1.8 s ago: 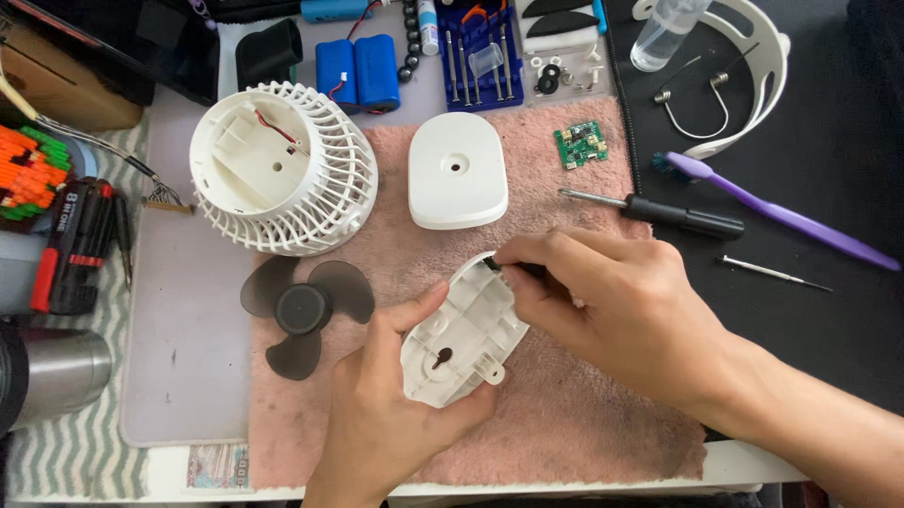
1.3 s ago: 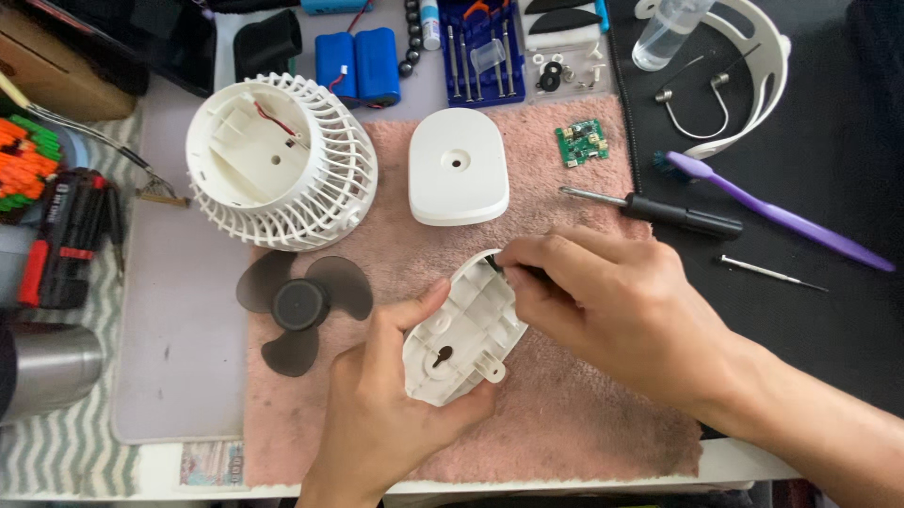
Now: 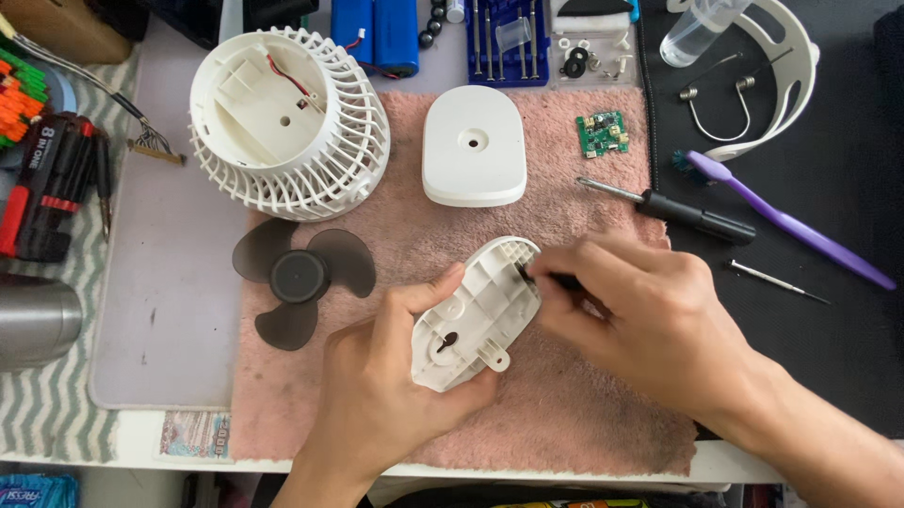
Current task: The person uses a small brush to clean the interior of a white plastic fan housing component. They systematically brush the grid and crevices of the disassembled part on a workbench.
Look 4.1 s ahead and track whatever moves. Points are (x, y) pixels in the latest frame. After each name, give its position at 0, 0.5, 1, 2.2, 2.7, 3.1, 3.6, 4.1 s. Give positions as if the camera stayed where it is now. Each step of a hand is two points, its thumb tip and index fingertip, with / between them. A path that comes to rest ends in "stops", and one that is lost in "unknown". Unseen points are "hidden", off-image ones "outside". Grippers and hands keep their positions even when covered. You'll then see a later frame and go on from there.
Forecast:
small black cleaning brush: (557, 279) (557, 286) (564, 295) (563, 296) (568, 300) (604, 261) (541, 245) (537, 257)
right hand: (542, 281)/(539, 273) (541, 288)/(538, 280) (550, 299)/(542, 288) (554, 298)/(548, 293) (554, 309)/(546, 297) (599, 284)/(590, 262) (540, 257)/(540, 235) (534, 262)/(519, 254)

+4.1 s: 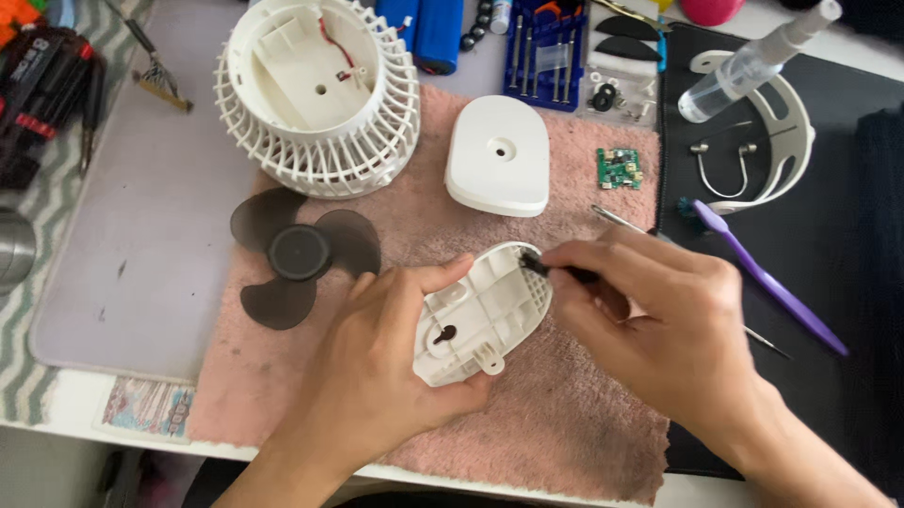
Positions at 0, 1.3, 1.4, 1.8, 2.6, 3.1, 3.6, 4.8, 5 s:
small black cleaning brush: (565, 271) (573, 303) (575, 305) (577, 311) (574, 276) (578, 282) (573, 271) (584, 286) (592, 294)
right hand: (560, 275)/(548, 265) (566, 308)/(549, 285) (569, 303)/(554, 288) (567, 311)/(557, 297) (570, 277)/(556, 266) (564, 282)/(556, 273) (567, 284)/(559, 270) (579, 294)/(579, 289) (580, 296)/(580, 307)

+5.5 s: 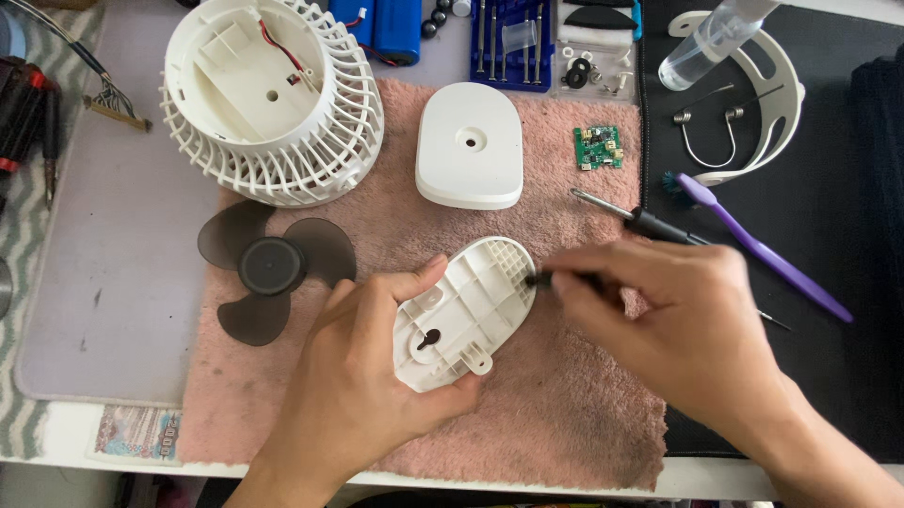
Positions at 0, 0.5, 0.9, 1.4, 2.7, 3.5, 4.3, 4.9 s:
small black cleaning brush: (569, 281) (569, 292) (570, 306) (569, 316) (561, 293) (551, 301) (593, 282) (551, 273)
left hand: (470, 382)/(422, 280) (468, 386)/(422, 285) (471, 379)/(431, 270) (469, 367)/(456, 245) (473, 374)/(455, 247) (474, 374)/(454, 246) (492, 368)/(455, 246) (501, 372)/(466, 251)
right hand: (562, 284)/(547, 267) (556, 290)/(542, 276) (550, 314)/(535, 297) (555, 319)/(536, 304) (546, 294)/(536, 277) (539, 301)/(532, 292) (595, 301)/(582, 280) (543, 269)/(538, 266)

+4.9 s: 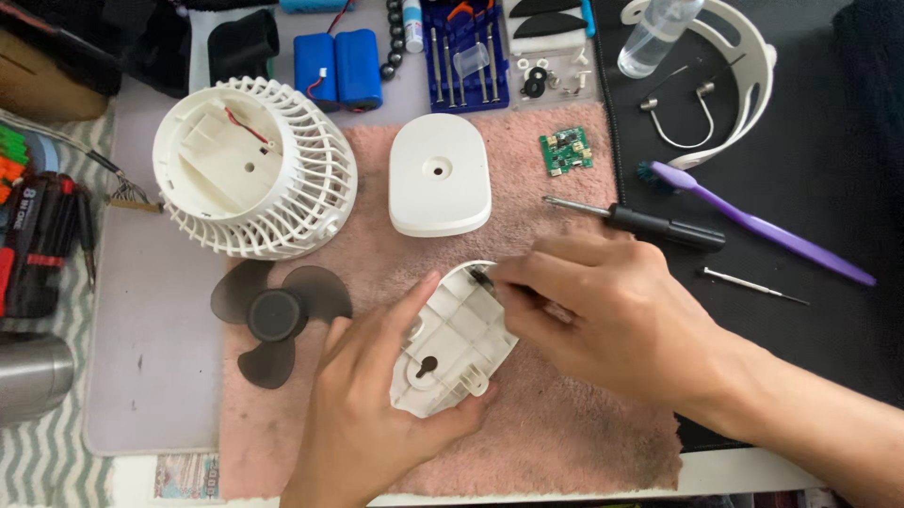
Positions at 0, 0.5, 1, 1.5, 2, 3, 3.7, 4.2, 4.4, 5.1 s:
white oval ribbed plastic fan clip plate: (453, 339) (449, 340) (447, 341) (449, 340) (450, 341) (449, 342) (450, 342) (449, 343) (451, 342) (489, 355)
small black cleaning brush: (511, 288) (507, 283) (510, 296) (525, 306) (539, 317) (527, 306) (516, 290) (538, 316) (541, 315) (605, 284)
left hand: (490, 386)/(432, 279) (485, 393)/(427, 281) (473, 394)/(423, 280) (474, 396)/(421, 283) (474, 395)/(422, 283) (469, 398)/(421, 281) (473, 397)/(419, 281) (471, 394)/(422, 281) (478, 394)/(426, 281) (470, 432)/(452, 248)
right hand: (504, 285)/(498, 284) (497, 283)/(488, 275) (501, 300)/(495, 296) (511, 305)/(508, 305) (523, 320)/(517, 316) (515, 308)/(509, 306) (500, 295)/(495, 285) (526, 321)/(520, 319) (527, 319)/(517, 314) (613, 296)/(597, 281)

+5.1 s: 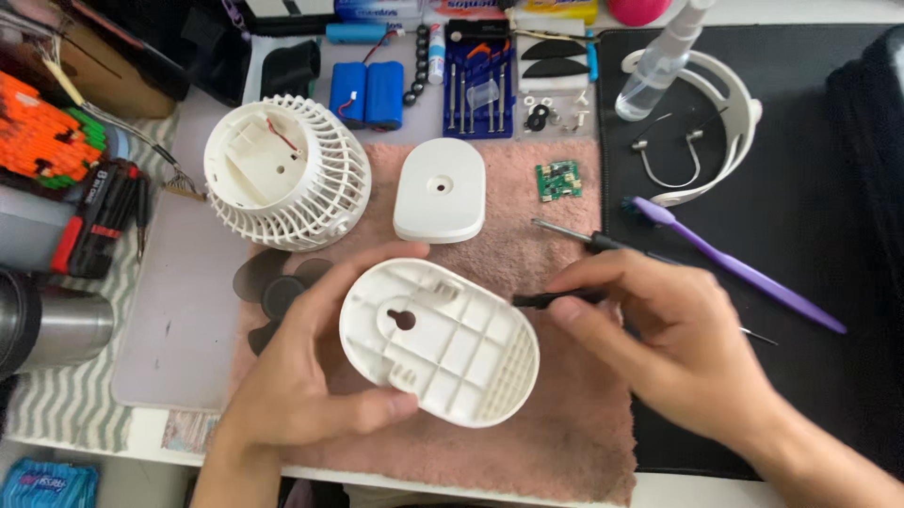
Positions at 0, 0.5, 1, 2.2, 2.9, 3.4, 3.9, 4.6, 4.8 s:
white oval ribbed plastic fan clip plate: (439, 341) (503, 315) (464, 302) (458, 306) (460, 310) (447, 304) (453, 309) stops
small black cleaning brush: (557, 298) (518, 354) (476, 367) (426, 355) (451, 372) (413, 348) (426, 364) (411, 371) (414, 365)
left hand: (412, 400)/(422, 250) (424, 275)/(516, 254) (398, 283)/(482, 266) (409, 297)/(478, 285) (410, 294)/(481, 290) (400, 297)/(477, 310) (405, 293)/(470, 294) (411, 294)/(477, 297) (411, 293)/(469, 308)
right hand: (562, 309)/(551, 295) (521, 375)/(516, 351) (476, 388)/(471, 361) (427, 360)/(416, 353) (449, 381)/(439, 369) (411, 348)/(400, 341) (425, 369)/(412, 358) (413, 382)/(395, 366) (414, 370)/(401, 357)

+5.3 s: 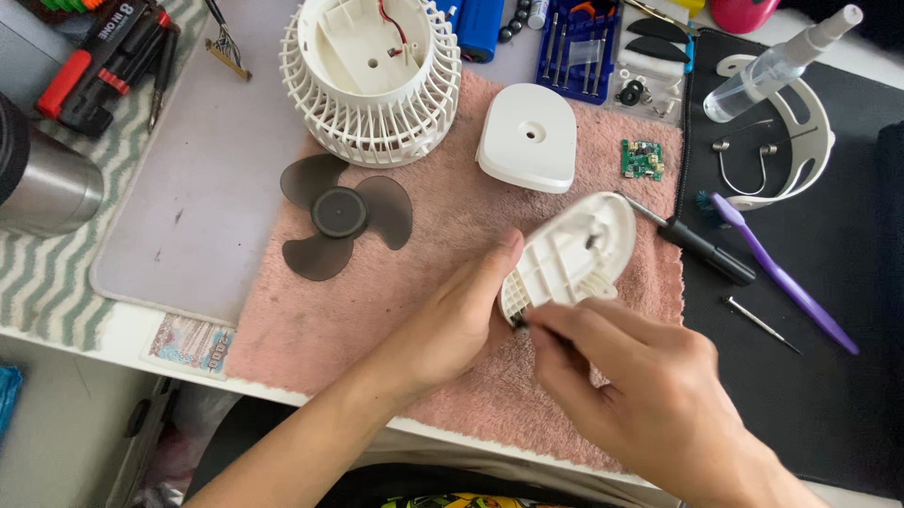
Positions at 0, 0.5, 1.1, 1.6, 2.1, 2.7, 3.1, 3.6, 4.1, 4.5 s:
white oval ribbed plastic fan clip plate: (568, 260) (566, 261) (571, 265) (569, 265) (564, 270) (556, 286) (521, 283) (516, 281) (516, 281) (502, 284)
small black cleaning brush: (545, 329) (542, 328) (638, 272) (690, 266) (681, 281) (686, 291) (589, 358) (566, 364) (576, 340) (567, 361)
left hand: (516, 234)/(574, 271) (514, 235)/(553, 283) (510, 227)/(575, 242) (512, 222)/(580, 228) (515, 255)/(561, 216) (510, 235)/(603, 254) (482, 276)/(559, 266) (470, 291)/(552, 278) (474, 290)/(562, 291) (491, 325)/(539, 284)
right hand: (544, 341)/(528, 322) (537, 339)/(522, 324) (636, 292)/(636, 268) (696, 268)/(691, 260) (687, 283)/(681, 269) (716, 292)/(718, 287) (601, 381)/(602, 371) (566, 390)/(563, 373) (580, 360)/(577, 340) (573, 386)/(565, 366)

